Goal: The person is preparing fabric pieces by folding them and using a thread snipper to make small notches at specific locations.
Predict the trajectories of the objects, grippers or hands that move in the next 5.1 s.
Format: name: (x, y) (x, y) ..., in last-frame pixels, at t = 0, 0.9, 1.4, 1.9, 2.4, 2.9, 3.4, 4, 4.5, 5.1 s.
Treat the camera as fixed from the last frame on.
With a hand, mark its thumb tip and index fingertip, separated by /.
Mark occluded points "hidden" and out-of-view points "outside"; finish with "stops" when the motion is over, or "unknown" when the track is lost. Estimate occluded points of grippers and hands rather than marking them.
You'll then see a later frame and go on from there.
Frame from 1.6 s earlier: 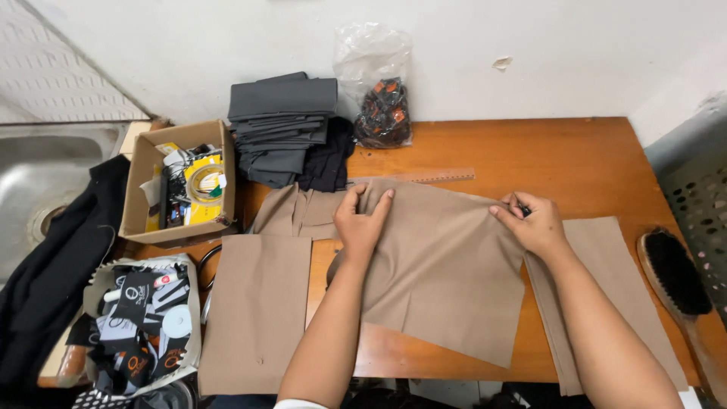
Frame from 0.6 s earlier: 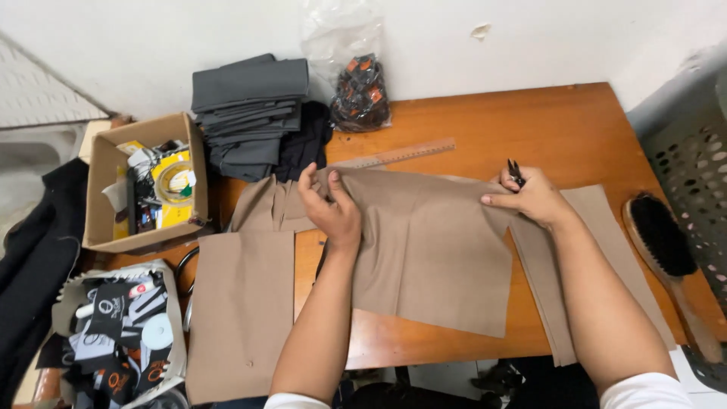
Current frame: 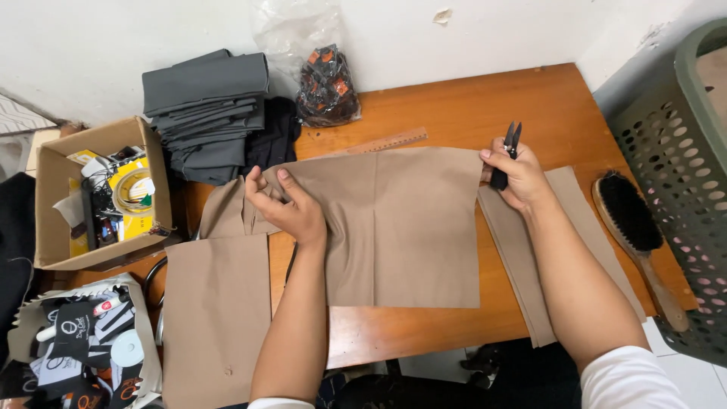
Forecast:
tan fabric piece: (386, 227) (407, 224) (369, 222) (360, 216) (359, 220) (353, 209) (341, 205) (344, 206) stops
black thread snipper: (507, 153) (515, 141) (497, 152) (480, 164) (480, 161) (486, 162) (465, 186) (461, 188) (454, 192) (461, 185)
left hand: (280, 171)/(254, 170) (297, 179)/(296, 177) (282, 176)/(270, 150) (436, 254)/(439, 208) (460, 289)/(465, 235) (358, 194)/(362, 178) (309, 156)/(336, 153) (316, 162)/(320, 155) (329, 165)/(328, 156) (336, 172)/(324, 169)
right hand: (475, 155)/(505, 162) (492, 142)/(508, 155) (472, 147)/(479, 152) (456, 170)/(470, 175) (460, 165)/(463, 163) (467, 163)/(474, 176) (436, 213)/(463, 202) (436, 214)/(461, 201) (435, 217)/(453, 204) (442, 212)/(456, 198)

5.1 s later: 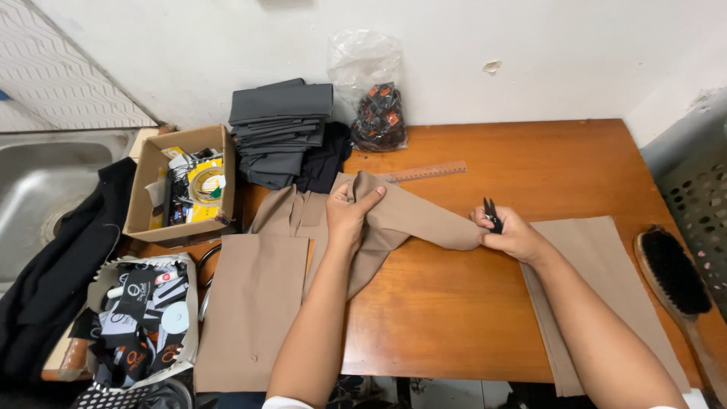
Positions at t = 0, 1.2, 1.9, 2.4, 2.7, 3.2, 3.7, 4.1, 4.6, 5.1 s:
tan fabric piece: (386, 223) (428, 268) (427, 266) stops
black thread snipper: (493, 217) (477, 228) (486, 217) (478, 231) (455, 225) stops
left hand: (378, 191)/(368, 188) (440, 242)/(444, 242) (447, 243)/(451, 237) (437, 222)/(439, 218) (435, 214)/(435, 211) (444, 222)/(444, 219) (443, 223)/(444, 221) stops
right hand: (471, 240)/(487, 228) (448, 245)/(480, 242) (455, 229)/(483, 235) (489, 203)/(470, 229) (464, 221)/(445, 239) (464, 220)/(446, 241) (460, 221)/(448, 245) (460, 221)/(448, 246) (459, 217)/(452, 247) (456, 216)/(460, 246)

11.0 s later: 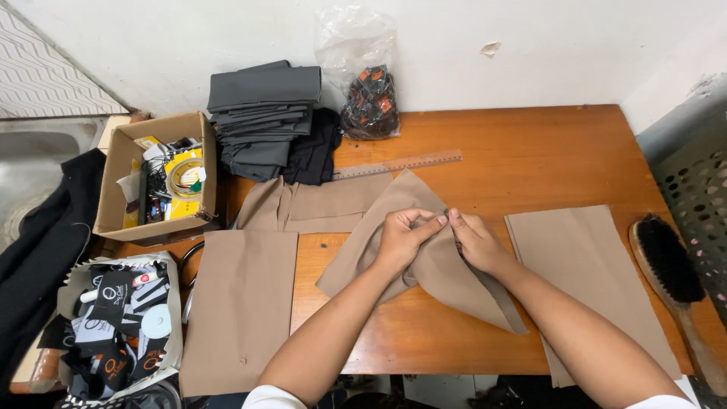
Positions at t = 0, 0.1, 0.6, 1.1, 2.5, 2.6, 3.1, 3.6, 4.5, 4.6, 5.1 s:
black thread snipper: (449, 214) (448, 214) (466, 219) (471, 214) (477, 206) (476, 205) (472, 211) (474, 205) (471, 211) (472, 216) (453, 219)
left hand: (445, 216)/(442, 216) (447, 216)/(444, 215) (422, 203)/(429, 213) (449, 225)/(442, 222) (439, 219)/(430, 211) (444, 229)/(429, 211) (446, 234)/(429, 213) (448, 234)/(430, 212) (446, 230)/(427, 212) (440, 221)/(422, 203) (442, 227)/(423, 205)
right hand: (456, 209)/(452, 244) (453, 210)/(450, 242) (441, 231)/(444, 227) (446, 225)/(447, 218) (456, 212)/(456, 212) (457, 212)/(456, 211) (449, 223)/(449, 217) (457, 211)/(455, 211) (460, 208)/(451, 217) (472, 198)/(452, 216) (457, 207)/(443, 241)

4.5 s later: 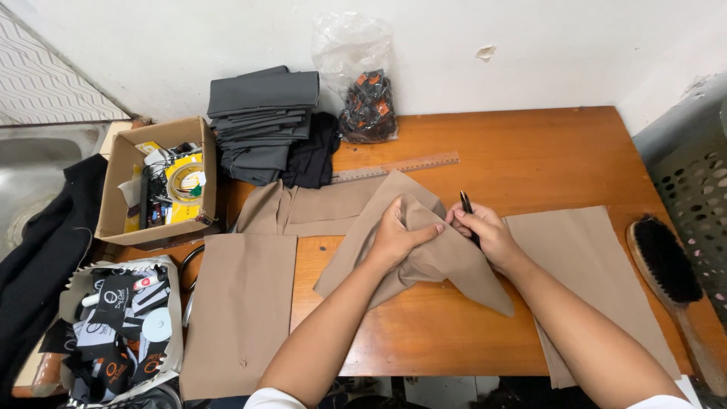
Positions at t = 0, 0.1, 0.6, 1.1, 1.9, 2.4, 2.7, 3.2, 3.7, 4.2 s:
black thread snipper: (468, 212) (469, 218) (450, 221) (446, 222) stops
right hand: (456, 210)/(448, 218) (468, 199)/(449, 217) (453, 209)/(441, 243) (448, 213)/(435, 245) stops

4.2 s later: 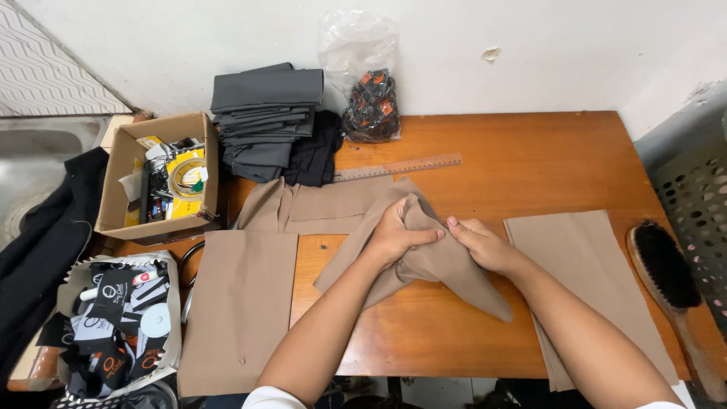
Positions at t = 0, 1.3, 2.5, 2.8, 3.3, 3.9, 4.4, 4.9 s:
left hand: (442, 236)/(427, 218) (430, 223)/(414, 203) (444, 224)/(428, 209) stops

